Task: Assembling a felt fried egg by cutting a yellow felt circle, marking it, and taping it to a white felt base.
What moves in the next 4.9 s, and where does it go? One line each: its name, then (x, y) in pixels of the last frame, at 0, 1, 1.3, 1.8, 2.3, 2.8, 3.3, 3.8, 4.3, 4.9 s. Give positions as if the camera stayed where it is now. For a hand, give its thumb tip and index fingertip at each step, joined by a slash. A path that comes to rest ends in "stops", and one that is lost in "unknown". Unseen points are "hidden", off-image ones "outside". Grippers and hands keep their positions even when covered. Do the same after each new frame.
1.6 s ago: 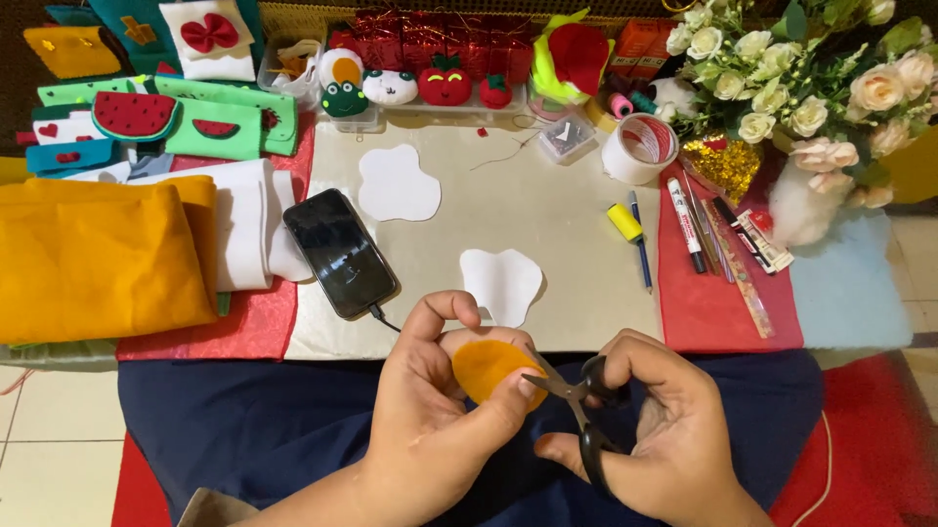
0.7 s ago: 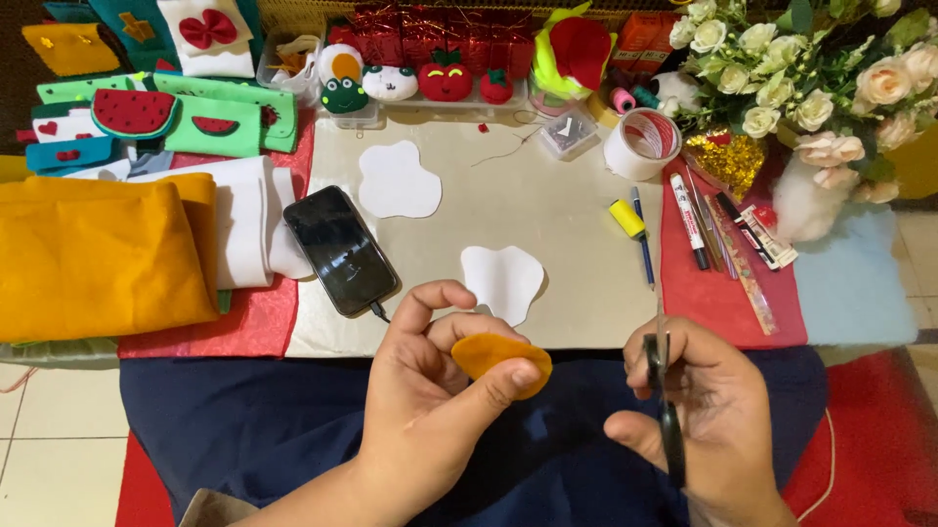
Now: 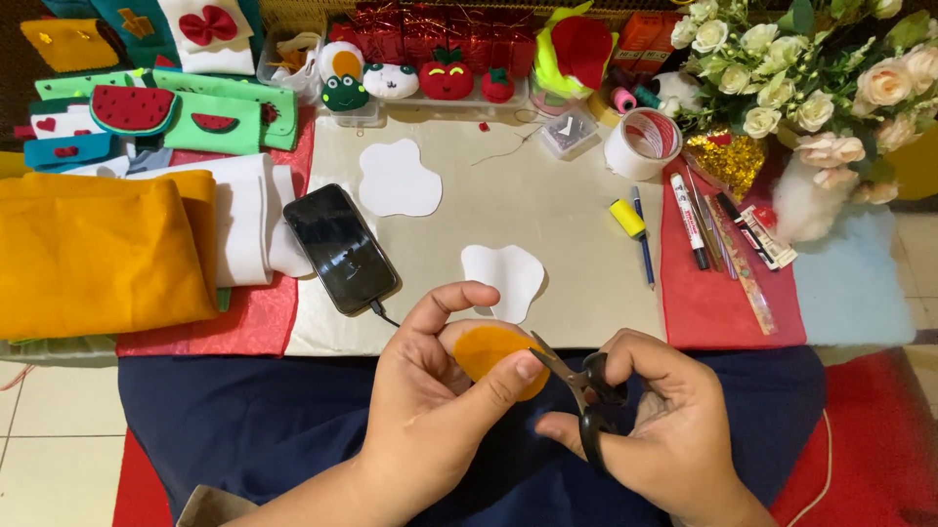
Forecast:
yellow felt circle: (498, 360) (470, 300) (458, 307) (475, 322) (357, 219) (433, 283) (430, 208) (434, 228) (424, 259) (417, 279)
black-handled scissors: (582, 388) (610, 291) (600, 268) (589, 239) stops
wavy white felt cutout: (504, 280) (504, 280) (504, 280) (501, 261) (393, 153) (471, 200) (479, 173) (474, 179) (486, 229) (492, 240)
wavy white felt cutout: (399, 179) (399, 179) (399, 179) (399, 179) (399, 179) (465, 219) (468, 199) (472, 222) (492, 285) (495, 285)
left hand: (528, 360)/(497, 301) (466, 290)/(455, 260) (454, 303)/(429, 277) (477, 318)/(473, 274) (363, 220)/(363, 179) (436, 279)/(452, 246) (429, 209)/(441, 179) (436, 226)/(443, 207) (425, 263)/(453, 224) (413, 275)/(440, 251)
right hand: (540, 423)/(620, 402) (592, 315)/(657, 306) (594, 296)/(622, 304) (527, 272)/(540, 280) (439, 186)/(446, 190) (506, 226)/(519, 224) (507, 230)/(515, 236) (509, 220)/(519, 217) (522, 251)/(531, 252) (536, 244)/(553, 241)

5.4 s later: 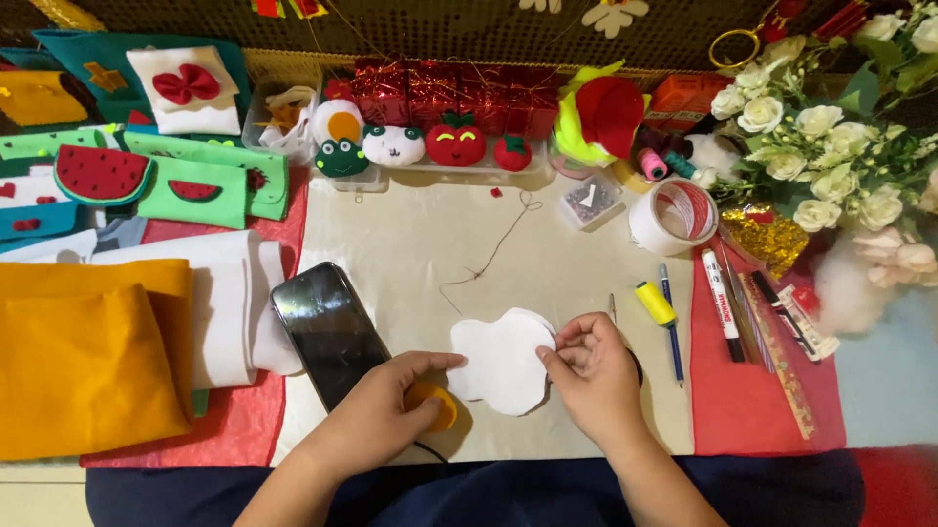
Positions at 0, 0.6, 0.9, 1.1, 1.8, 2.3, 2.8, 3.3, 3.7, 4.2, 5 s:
yellow felt circle: (432, 407) (439, 407) (440, 408) (440, 411) hidden hidden hidden (416, 449) hidden hidden hidden
left hand: (431, 406)/(462, 364) (438, 410)/(467, 362) (434, 412)/(467, 358) (436, 412)/(480, 360) (424, 448)/(481, 388) (427, 455)/(471, 392) (409, 460)/(429, 392) (413, 445)/(455, 388) (414, 453)/(461, 389) (403, 441)/(439, 392) (416, 440)/(445, 410)
right hand: (542, 351)/(563, 339) (545, 342)/(560, 334) (546, 341)/(559, 333) (529, 358)/(556, 333) (508, 388)/(512, 325) (492, 383)/(500, 313) (493, 386)/(471, 340) (491, 400)/(512, 323) (510, 398)/(504, 338) (513, 429)/(497, 383) (527, 360)/(550, 327)

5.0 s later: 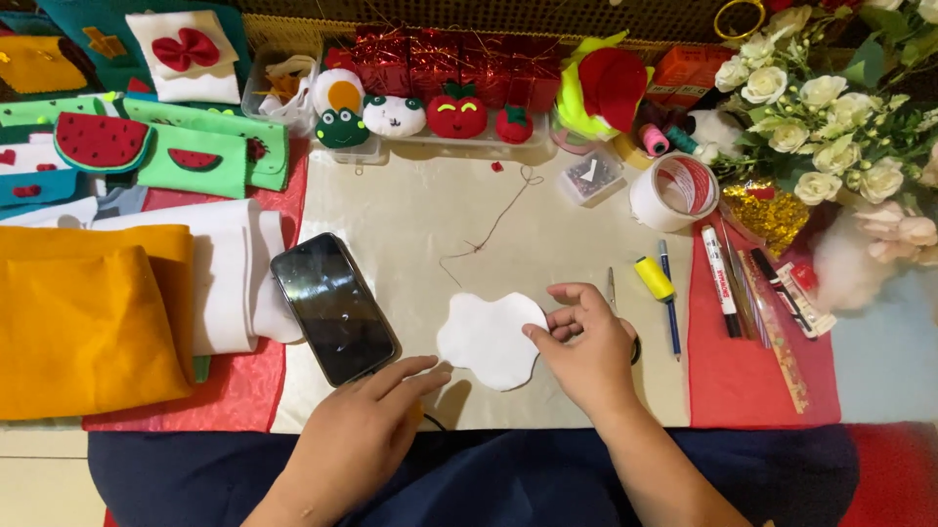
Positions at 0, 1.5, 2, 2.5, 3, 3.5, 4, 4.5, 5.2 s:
yellow felt circle: hidden hidden hidden (414, 409) (494, 374) (490, 370) (499, 338) stops
left hand: (415, 403)/(444, 374) (411, 424)/(470, 365) (398, 424)/(435, 359) (417, 417)/(424, 336) (498, 386)/(463, 289) (475, 344)/(440, 288) (444, 369)/(462, 320) (475, 393)/(497, 325) (515, 414)/(514, 324)
right hand: (526, 330)/(549, 298) (492, 395)/(475, 339) (476, 373)/(458, 318) (481, 382)/(466, 322) (525, 366)/(542, 321) (512, 371)/(543, 328) (520, 338)/(542, 303) (517, 340)/(533, 307) (569, 338)/(592, 309)

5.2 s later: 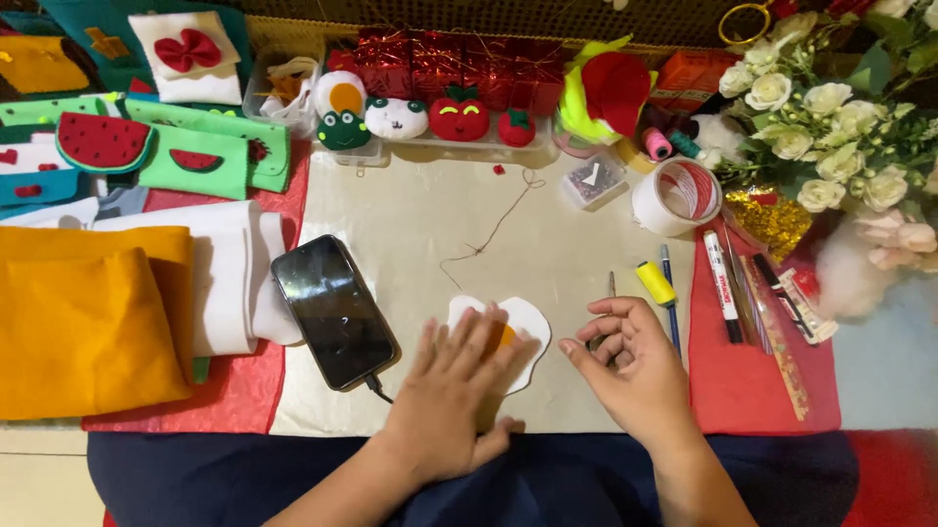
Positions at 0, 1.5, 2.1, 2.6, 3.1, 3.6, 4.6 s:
left hand: (514, 420)/(514, 330) (534, 433)/(509, 327) (498, 464)/(476, 350) (113, 424)/outside outside (135, 475)/outside (471, 394)/(509, 379)
right hand: (569, 344)/(592, 315) (594, 376)/(608, 341) (538, 417)/(541, 350) (875, 440)/outside unknown

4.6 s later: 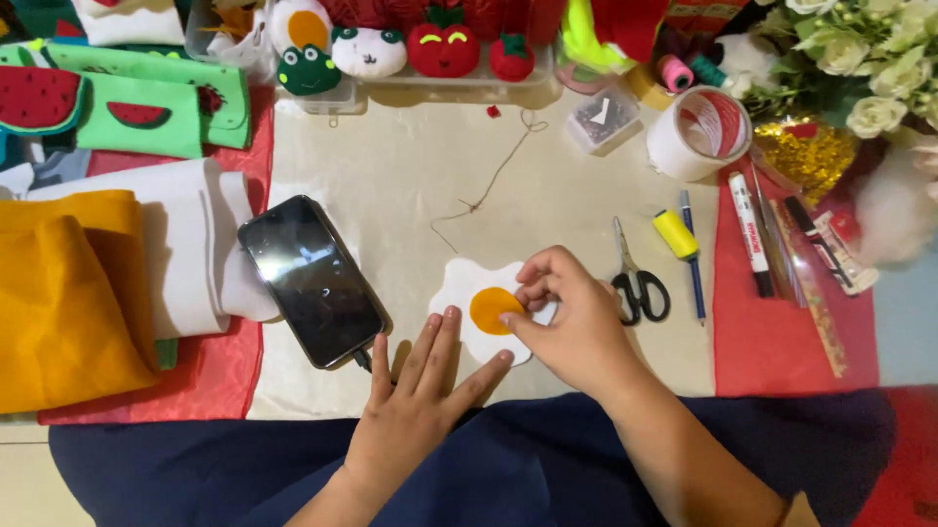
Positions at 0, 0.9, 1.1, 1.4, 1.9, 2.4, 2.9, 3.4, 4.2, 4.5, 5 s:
yellow felt circle: (497, 310) (607, 514) outside outside outside outside outside outside outside outside outside
black-handled scissors: (632, 277) (632, 277) (640, 272) (649, 293) (661, 302) outside outside outside outside outside outside
left hand: (468, 368)/(509, 350) (632, 508)/(627, 459) outside outside outside outside outside outside outside outside outside
right hand: (503, 318)/(524, 288) (642, 315)/(676, 294) (636, 296)/(679, 283) (648, 318)/(695, 296) (675, 333)/(691, 303) unknown

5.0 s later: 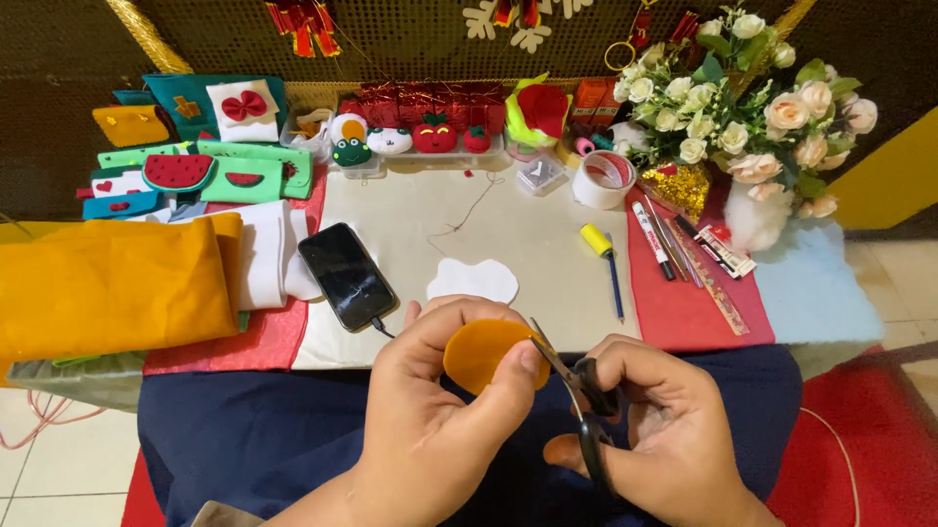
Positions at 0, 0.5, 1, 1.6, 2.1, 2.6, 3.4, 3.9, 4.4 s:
yellow felt circle: (495, 356) (502, 352) (538, 353) (522, 365) (523, 380) (550, 374) (530, 372) stops
black-handled scissors: (577, 388) (597, 384) (681, 377) (609, 386) (618, 366) (683, 355) (623, 386) stops
left hand: (532, 351)/(531, 354) (536, 350)/(530, 354) (545, 349)/(528, 326) (538, 352)/(532, 357) (549, 378)/(538, 380) (564, 359)/(561, 356) (562, 374)/(556, 373) (568, 377)/(558, 375) (571, 379)/(562, 377)
right hand: (542, 450)/(604, 418) (564, 434)/(633, 416) (567, 403)/(635, 341) (579, 443)/(596, 380) (591, 407)/(665, 368) (579, 386)/(637, 322) (595, 438)/(694, 389) stops

